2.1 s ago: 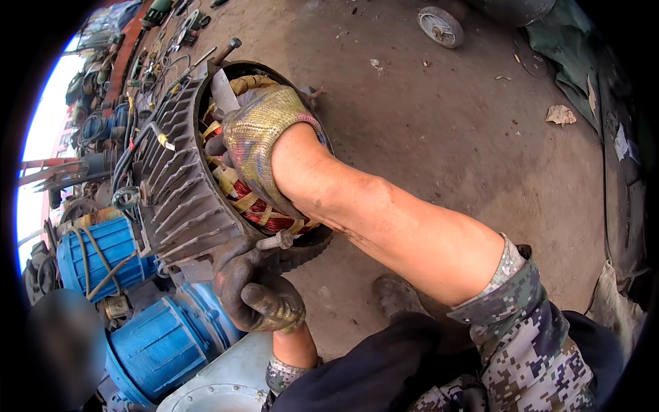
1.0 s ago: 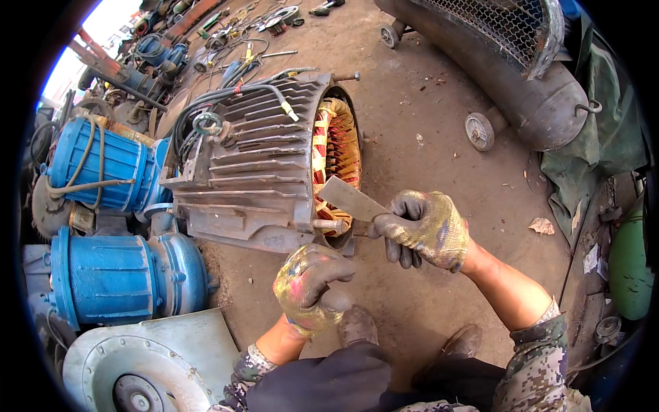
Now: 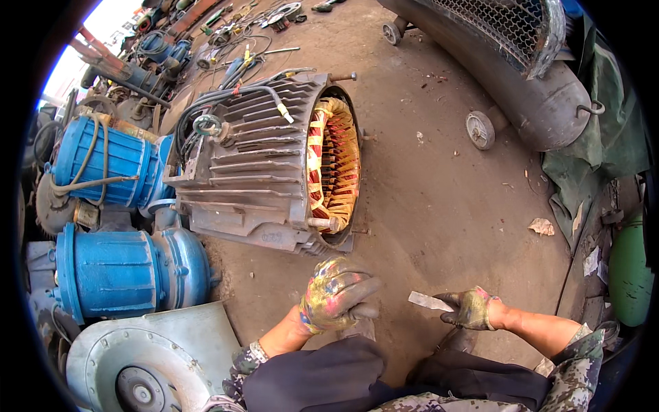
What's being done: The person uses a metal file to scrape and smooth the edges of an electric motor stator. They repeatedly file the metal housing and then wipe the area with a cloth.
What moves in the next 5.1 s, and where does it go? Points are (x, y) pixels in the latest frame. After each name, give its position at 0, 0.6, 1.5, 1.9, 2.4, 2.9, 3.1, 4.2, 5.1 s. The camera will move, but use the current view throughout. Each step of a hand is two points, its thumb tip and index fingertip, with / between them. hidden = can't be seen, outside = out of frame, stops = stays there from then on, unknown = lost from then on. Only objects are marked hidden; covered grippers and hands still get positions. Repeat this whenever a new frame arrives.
flat metal file: (435, 303) (415, 319) (370, 227) (358, 224) (359, 225) (354, 226) (354, 227) (353, 223) (352, 218)
left hand: (375, 309)/(378, 282) (374, 325)/(396, 313) (334, 301)/(334, 302) (276, 324)/(278, 319) (296, 301)/(298, 301) (291, 294)/(297, 295) (292, 295)/(299, 296) (292, 288)/(300, 290) (295, 286)/(303, 289)
right hand: (444, 319)/(439, 301) (434, 332)/(427, 322) (381, 255)/(378, 242) (362, 237)/(358, 240) (361, 238)/(358, 236) (356, 238)/(352, 232) (355, 237)/(351, 236) (354, 232)/(350, 225) (357, 239)/(352, 229)

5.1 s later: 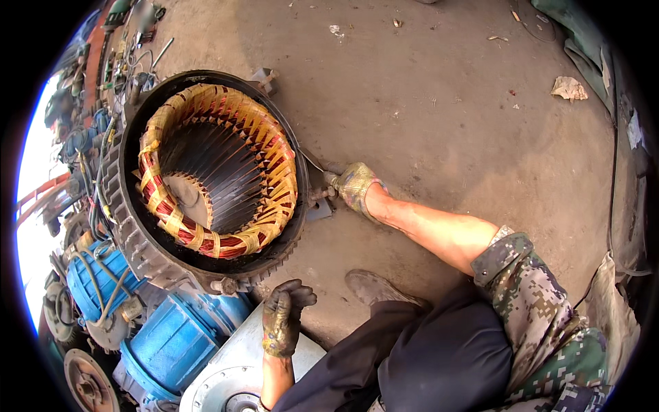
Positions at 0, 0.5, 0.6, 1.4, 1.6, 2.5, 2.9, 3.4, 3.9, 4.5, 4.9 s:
flat metal file: (318, 168) (315, 158) (315, 159) (320, 161) (321, 172) (322, 166) (317, 171) (315, 146) (319, 149) (323, 181) (319, 151)
right hand: (335, 189)/(326, 178) (327, 177)/(326, 167) (322, 171)/(318, 163) (332, 175)/(333, 171) (341, 189)/(336, 183) (325, 187)/(321, 172) (329, 181)/(324, 178) (331, 158)/(343, 161) (340, 162)/(345, 162) (356, 186)/(345, 180) (345, 164)/(344, 162)

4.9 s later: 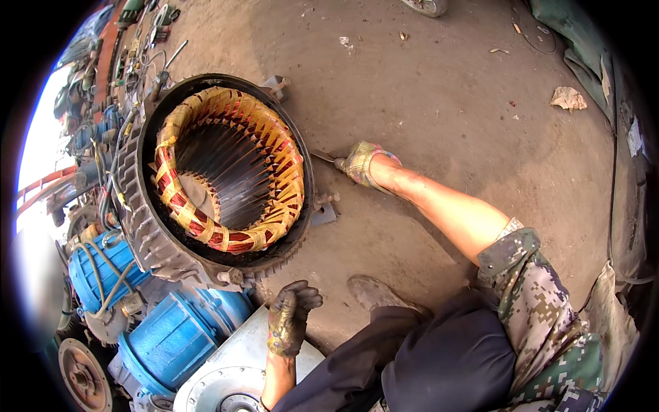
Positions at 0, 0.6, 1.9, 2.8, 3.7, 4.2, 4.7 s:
flat metal file: (327, 158) (361, 289) (442, 276) (444, 277) (475, 279) (245, 411) (186, 315)
left hand: (288, 294)/(304, 283) (365, 297)/(363, 274) (264, 277)/(254, 260) (279, 285)/(265, 263) (349, 390)/(363, 371) (200, 356)/(227, 359) (178, 306)/(191, 300)
right hand: (352, 171)/(351, 169) (379, 293)/(374, 281) (442, 273)/(436, 261) (437, 267)/(431, 255) (487, 307)/(489, 288) outside (187, 342)/(197, 353)

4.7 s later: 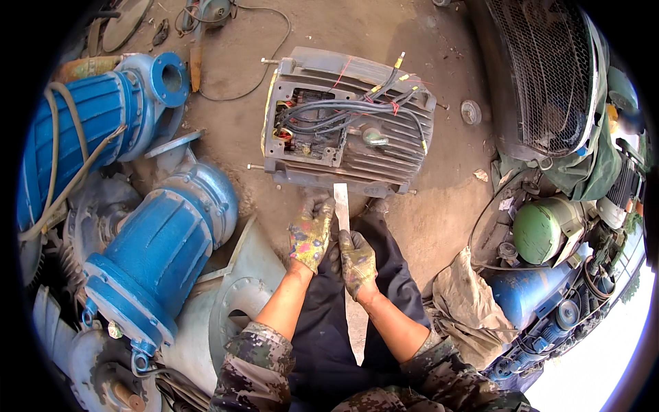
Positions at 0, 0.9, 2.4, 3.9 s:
flat metal file: (342, 211) (332, 187) (367, 167) (339, 180)
left hand: (329, 203)/(326, 200) (332, 173)/(328, 190) (359, 164)/(373, 167) (341, 181)/(354, 176)
right hand: (341, 233)/(333, 245) (328, 208)/(322, 213) (399, 174)/(382, 162) (380, 183)/(354, 173)

